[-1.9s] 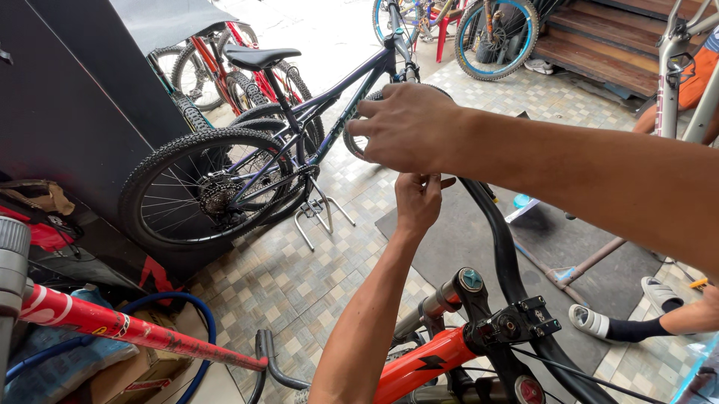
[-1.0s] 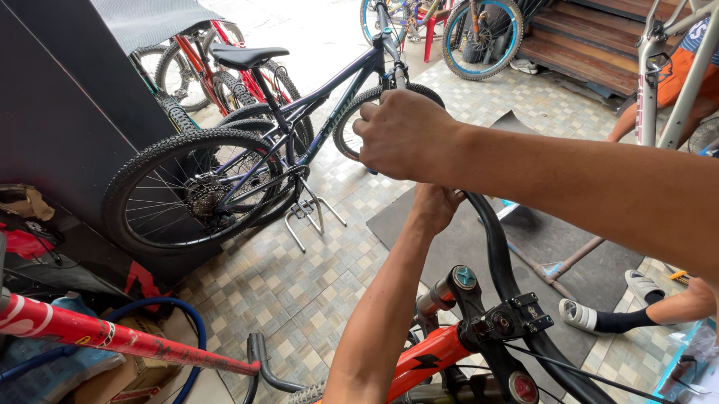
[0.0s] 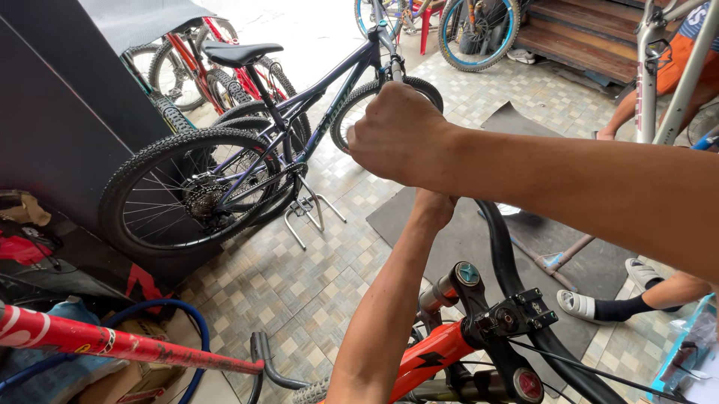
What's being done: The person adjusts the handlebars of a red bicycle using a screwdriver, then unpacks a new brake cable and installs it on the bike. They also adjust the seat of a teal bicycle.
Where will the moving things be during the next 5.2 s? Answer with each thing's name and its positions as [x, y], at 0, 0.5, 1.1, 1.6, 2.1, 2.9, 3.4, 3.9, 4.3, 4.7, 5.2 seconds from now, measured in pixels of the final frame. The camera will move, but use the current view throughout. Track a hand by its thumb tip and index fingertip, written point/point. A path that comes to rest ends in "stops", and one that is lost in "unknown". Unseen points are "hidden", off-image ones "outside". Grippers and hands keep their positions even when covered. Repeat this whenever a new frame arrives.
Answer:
blue-handled hex key: hidden hidden hidden [372, 128] [381, 132] [397, 138] [399, 160] [402, 180] [397, 166] [382, 164] [402, 131]
left hand: [455, 160]/[454, 154] [460, 162]/[460, 158] [457, 165]/[455, 159] [464, 159]/[462, 154] [480, 168]/[473, 155] [484, 168]/[475, 157] [489, 175]/[485, 167] [493, 181]/[487, 165] [490, 184]/[484, 170] [487, 182]/[488, 174] [518, 180]/[529, 180]
right hand: [386, 149]/[390, 143] [406, 167]/[413, 165] [387, 147]/[396, 143] [405, 150]/[409, 143] [409, 139]/[423, 139] [435, 163]/[422, 154] [435, 161]/[448, 156] [417, 153]/[430, 153] [419, 153]/[430, 151] [395, 161]/[400, 149] [381, 150]/[416, 126]

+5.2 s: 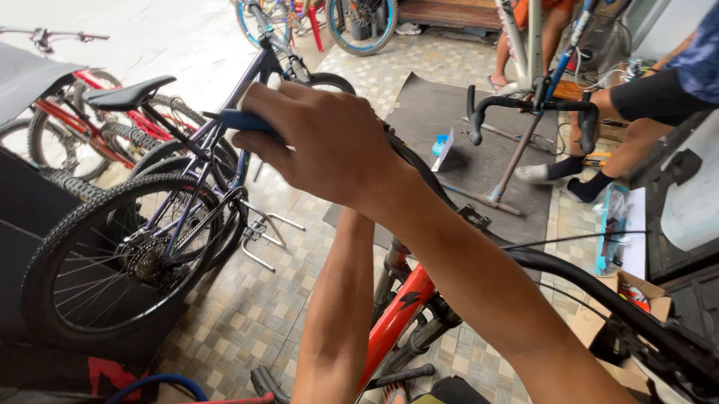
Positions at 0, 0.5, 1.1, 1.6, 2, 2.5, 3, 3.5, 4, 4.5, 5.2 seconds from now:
blue-handled hex key: [249, 122] [437, 139] [582, 302] outside outside outside outside outside stops
left hand: [378, 126]/[388, 123] [380, 124]/[365, 122] [502, 376]/[524, 361] outside outside outside outside outside outside outside unknown
right hand: [228, 138]/[246, 109] [416, 147]/[442, 136] [573, 370]/[589, 359] outside outside outside outside outside outside outside outside

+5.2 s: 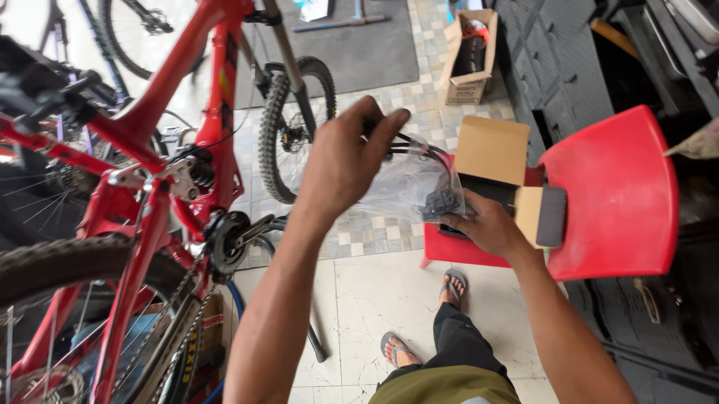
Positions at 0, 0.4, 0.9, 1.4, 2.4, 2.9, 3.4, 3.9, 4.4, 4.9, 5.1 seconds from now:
brake caliper with coiled black hose: [421, 174] [371, 182] [383, 130] [413, 124] [423, 159] [330, 231] [158, 332] [98, 398] outside outside outside
large clear plastic bag with paper leaflet: [399, 189] [383, 197] [485, 219] [501, 207] [496, 196] stops
left hand: [402, 116]/[379, 140] [315, 82]/[291, 127] [342, 53]/[316, 96] [375, 119]/[360, 143] [395, 169]/[382, 189] [268, 210]/[204, 205] outside/[140, 398] [224, 395]/[210, 381] [231, 388]/[212, 378] [229, 391]/[213, 372] [226, 391]/[216, 366]
right hand: [441, 218]/[450, 202] [455, 218]/[460, 221] [525, 218]/[521, 213] [539, 190]/[534, 190] [446, 214]/[440, 176] [366, 210]/[368, 219] [230, 236]/[252, 259] [170, 287]/[185, 309] [175, 303]/[184, 328] [185, 314]/[186, 334] [200, 331]/[185, 325]

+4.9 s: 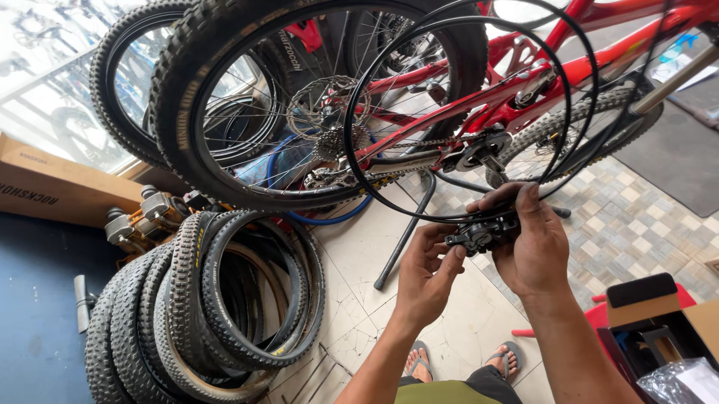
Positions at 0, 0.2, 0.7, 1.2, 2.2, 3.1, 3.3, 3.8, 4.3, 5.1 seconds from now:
brake caliper with coiled black hose: [477, 174] [477, 174] [494, 179] [569, 195] outside outside outside outside outside outside
left hand: [463, 249]/[455, 228] [462, 247]/[458, 227] [455, 244]/[460, 229] [503, 257]/[500, 238] outside outside outside outside outside outside
right hand: [538, 189]/[503, 196] [519, 206]/[506, 191] [496, 247]/[508, 199] [542, 268]/[562, 230] outside outside outside outside outside outside

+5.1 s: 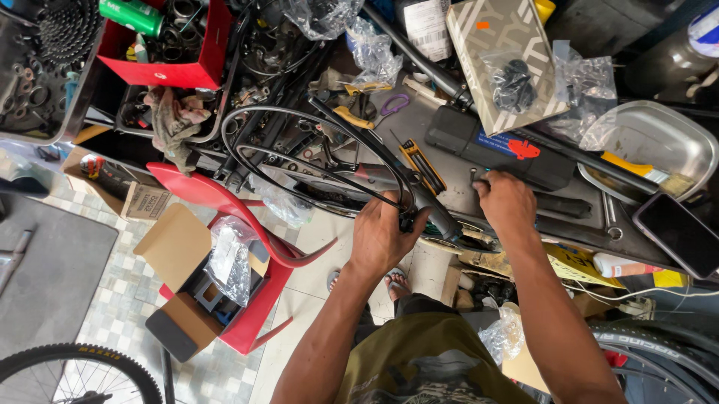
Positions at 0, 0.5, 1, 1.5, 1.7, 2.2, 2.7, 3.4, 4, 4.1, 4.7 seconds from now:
brake caliper with coiled black hose: [326, 165] [291, 176] [257, 194] [159, 289] [77, 373] outside [80, 396] [107, 378] [105, 364] [84, 372] hidden
small plastic bag with red part and hardware: hidden hidden hidden hidden hidden hidden [193, 314] [193, 325] [181, 307] [175, 306] [36, 389]
small black bolts: [474, 176] [502, 179] [445, 182] hidden hidden hidden hidden hidden hidden hidden hidden
left hand: [427, 214]/[405, 202] [406, 213]/[381, 204] [386, 219]/[359, 210] [318, 267]/[294, 267] [278, 299]/[255, 302] [204, 369]/[189, 362] [189, 356]/[184, 360] [204, 344]/[187, 343] [211, 318]/[198, 325] [196, 325]/[184, 334] outside
right hand: [476, 183]/[485, 178] [511, 164]/[502, 161] [516, 139]/[430, 143] [323, 221]/[313, 227] [245, 287]/[247, 284] [160, 388]/[166, 373] [192, 316]/[195, 312] [194, 321]/[195, 317] [175, 294]/[180, 296] [169, 292]/[172, 294] [56, 348]/[62, 358]

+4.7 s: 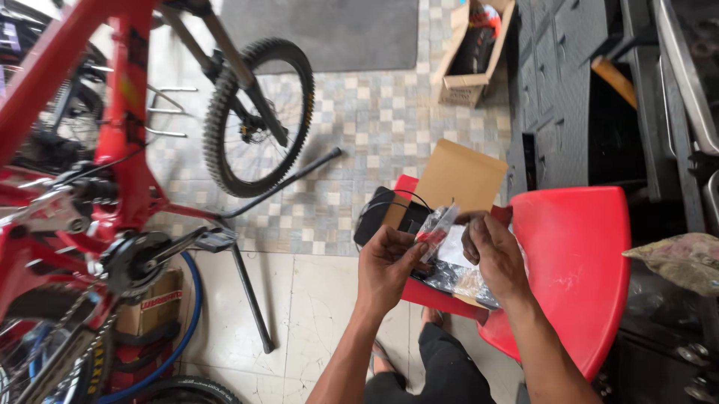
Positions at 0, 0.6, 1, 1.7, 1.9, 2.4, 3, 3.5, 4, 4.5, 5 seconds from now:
small plastic bag with red part and hardware: [435, 230] [319, 357] [314, 383] [309, 403] outside outside outside outside [328, 378] [337, 355] [347, 374]
left hand: [423, 247]/[413, 247] outside/[338, 402] outside outside outside outside outside outside/[303, 391] [327, 391]/[317, 388] [308, 341]/[303, 344] [330, 394]/[322, 380]
right hand: [472, 225]/[453, 225] [349, 359]/[344, 344] [337, 367]/[343, 367] outside outside outside [331, 401]/[343, 380] outside [339, 402]/[354, 390] [354, 368]/[358, 366] [348, 376]/[361, 350]

